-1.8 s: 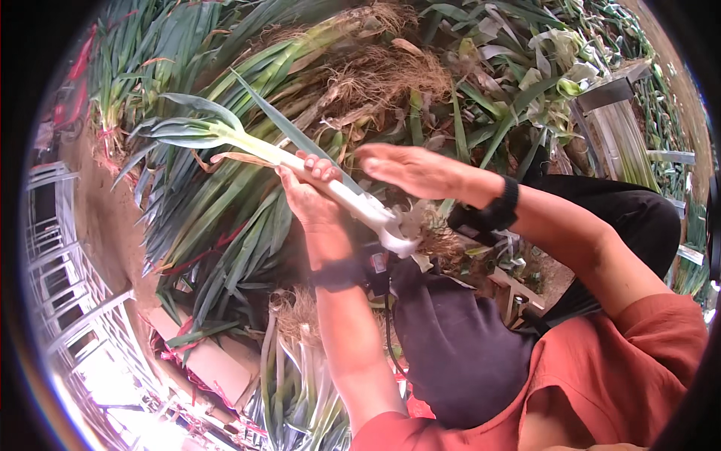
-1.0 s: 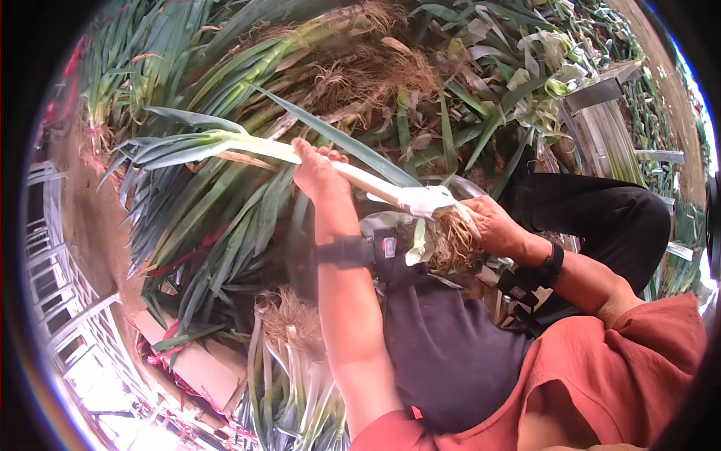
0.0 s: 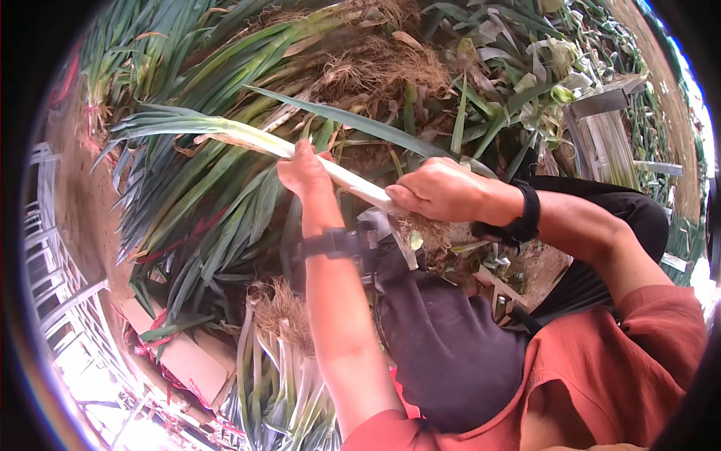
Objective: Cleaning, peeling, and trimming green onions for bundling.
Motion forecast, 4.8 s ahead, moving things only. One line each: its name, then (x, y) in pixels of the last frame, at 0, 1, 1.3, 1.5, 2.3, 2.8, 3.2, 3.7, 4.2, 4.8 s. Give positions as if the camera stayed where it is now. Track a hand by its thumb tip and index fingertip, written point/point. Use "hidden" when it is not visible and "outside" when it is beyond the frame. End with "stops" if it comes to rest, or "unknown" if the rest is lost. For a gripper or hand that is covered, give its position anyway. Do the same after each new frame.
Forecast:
green onion with forked leaves: (291, 152) (294, 158) (295, 158) (301, 154) (286, 160) (199, 234) (258, 425) (296, 414) stops
long pointed onion leaf: (355, 122) (355, 122) (355, 122) (355, 122) (355, 122) (355, 122) (355, 122) (336, 106) (350, 241) hidden
left hand: (304, 139)/(303, 149) (310, 146)/(311, 154) (309, 143)/(307, 152) (312, 142)/(312, 152) (301, 147)/(301, 155) (203, 207)/(208, 216) (244, 432)/(245, 430) (304, 417)/(296, 420) (343, 286)/(336, 277) (393, 217)/(386, 213)
right hand: (396, 194)/(414, 200) (382, 198)/(385, 194) (457, 210)/(448, 194) (414, 211)/(403, 201) (391, 205)/(390, 197) (438, 173)/(439, 163) (454, 140)/(447, 124) (330, 142)/(311, 132) (373, 247)/(373, 238) (408, 134)/(414, 120)

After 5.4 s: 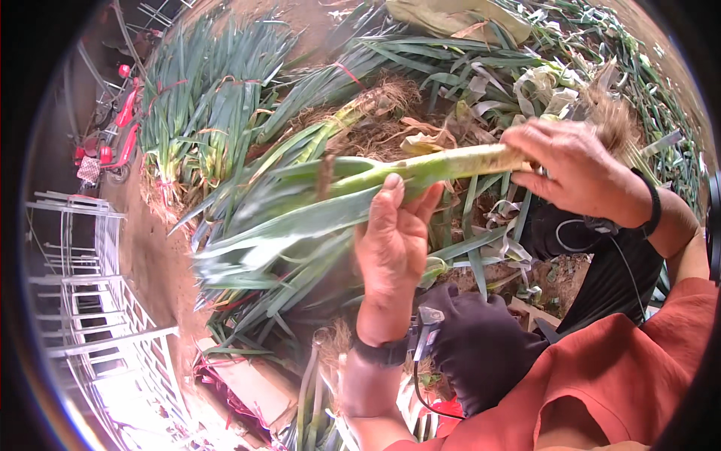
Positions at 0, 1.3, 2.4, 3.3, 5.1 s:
green onion with bushy roots: (397, 174) (358, 212) (368, 192) (372, 182) (337, 201)
left hand: (380, 185)/(387, 166) (354, 236)/(365, 235) (452, 259)/(454, 260) (438, 213)/(436, 214) (328, 201)/(346, 195)
right hand: (526, 179)/(516, 145) (439, 247)/(429, 266) (440, 217)/(441, 236) (452, 236)/(456, 225) (409, 241)/(392, 227)

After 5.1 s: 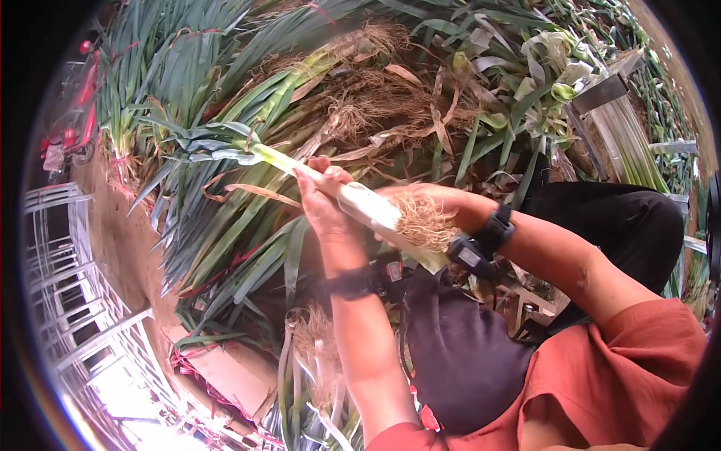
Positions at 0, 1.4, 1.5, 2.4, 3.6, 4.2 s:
green onion with bushy roots: (302, 171) (321, 203) (322, 198) (337, 193) (335, 178) (343, 185)
left hand: (292, 170)/(315, 162) (343, 209)/(353, 202) (349, 213)/(359, 202) (339, 204)/(349, 200) (313, 194)/(315, 194) (334, 163)/(329, 166)
right hand: (397, 227)/(374, 206) (360, 185)/(378, 187) (339, 204)/(355, 206) (424, 263)/(428, 264) (439, 252)/(446, 257) (452, 244)/(461, 233)

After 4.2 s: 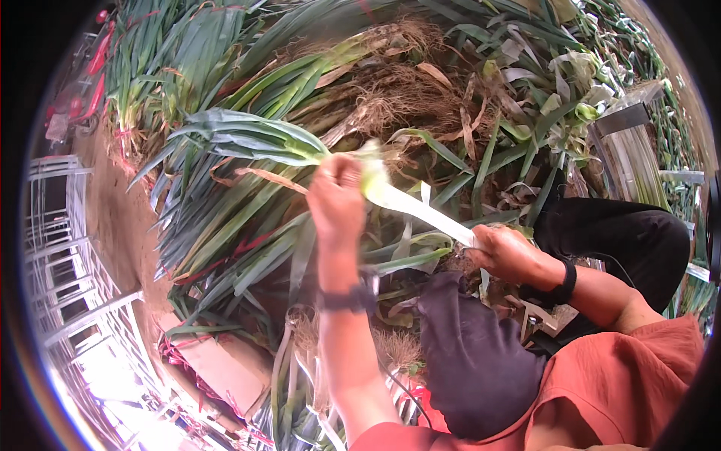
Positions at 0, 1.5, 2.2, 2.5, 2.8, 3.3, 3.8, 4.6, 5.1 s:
green onion with bushy roots: (363, 184) (308, 204) (220, 444) outside (333, 421) stops
thick green onion with broad leaves: (299, 238) (299, 238) (299, 238) (299, 238) (299, 238) (299, 238) (299, 238) (353, 230) (353, 260)
left hand: (361, 159)/(354, 162) (308, 200)/(321, 197) (194, 440)/(198, 434) outside (309, 421)/(299, 427) (352, 403)/(356, 403) (359, 370)/(357, 369) (371, 240)/(373, 240) (321, 277)/(333, 243)
right hand: (473, 254)/(481, 244) (362, 213)/(360, 199) (489, 207)/(498, 197) (439, 208)/(434, 189) (470, 198)/(474, 189) (475, 222)/(475, 215) (453, 205)/(456, 200) (450, 196)/(450, 184) (497, 276)/(478, 258)

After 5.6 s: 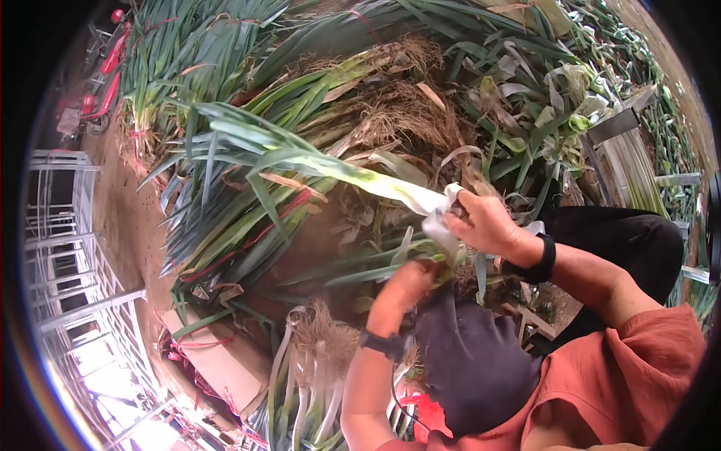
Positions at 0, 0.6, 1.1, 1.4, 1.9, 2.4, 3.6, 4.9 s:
thick green onion with broad leaves: (344, 171) (323, 175) (326, 210) (315, 187) (311, 209) (315, 190) (320, 213) (318, 218)
long blue-green onion leaf: hidden hidden hidden hidden (359, 151) (368, 144) (403, 182) (403, 182)
left hand: (433, 257)/(430, 265) (395, 247)/(402, 250) (298, 204)/(315, 193) (410, 262)/(416, 263) (328, 195)/(337, 204) (315, 175)/(321, 184) (329, 201)/(332, 205) (327, 212)/(328, 216)
right hand: (449, 217)/(457, 204) (435, 222)/(438, 199) (438, 257)/(429, 247) (422, 214)/(421, 201) (417, 248)/(419, 229) (381, 192)/(370, 220) (395, 222)/(404, 230) (413, 236)/(416, 241)

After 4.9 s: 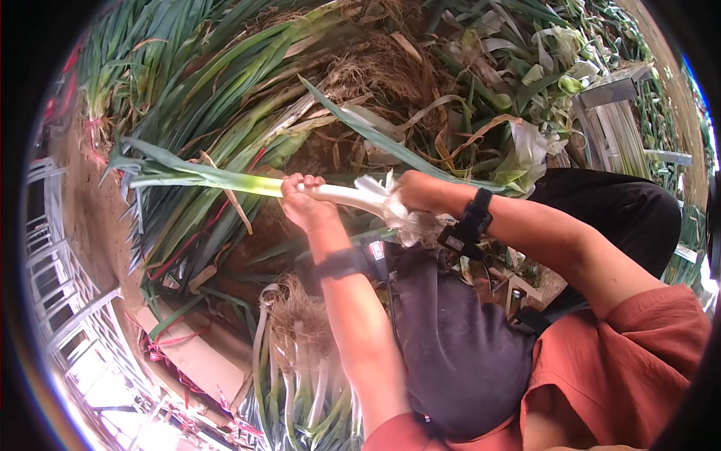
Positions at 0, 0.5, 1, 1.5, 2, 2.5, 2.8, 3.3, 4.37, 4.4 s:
thick green onion with broad leaves: (282, 188) (286, 184) (296, 187) (296, 192) (296, 191) (294, 192) (290, 195) (276, 191) (295, 192) (300, 190)
left hand: (291, 180)/(292, 185) (295, 167)/(292, 175) (309, 174)/(302, 187) (312, 178)/(301, 189) (311, 178)/(300, 188) (303, 177)/(300, 181) (297, 179)/(294, 183) (286, 179)/(288, 183) (306, 176)/(304, 182) (310, 176)/(309, 181)
right hand: (389, 200)/(393, 205) (402, 193)/(417, 182) (392, 218)/(406, 214) (399, 224)/(415, 218) (398, 223)/(411, 221) (403, 201)/(406, 205) (396, 203)/(402, 208) (447, 198)/(449, 193) (411, 193)/(405, 177) (400, 196)/(395, 189)

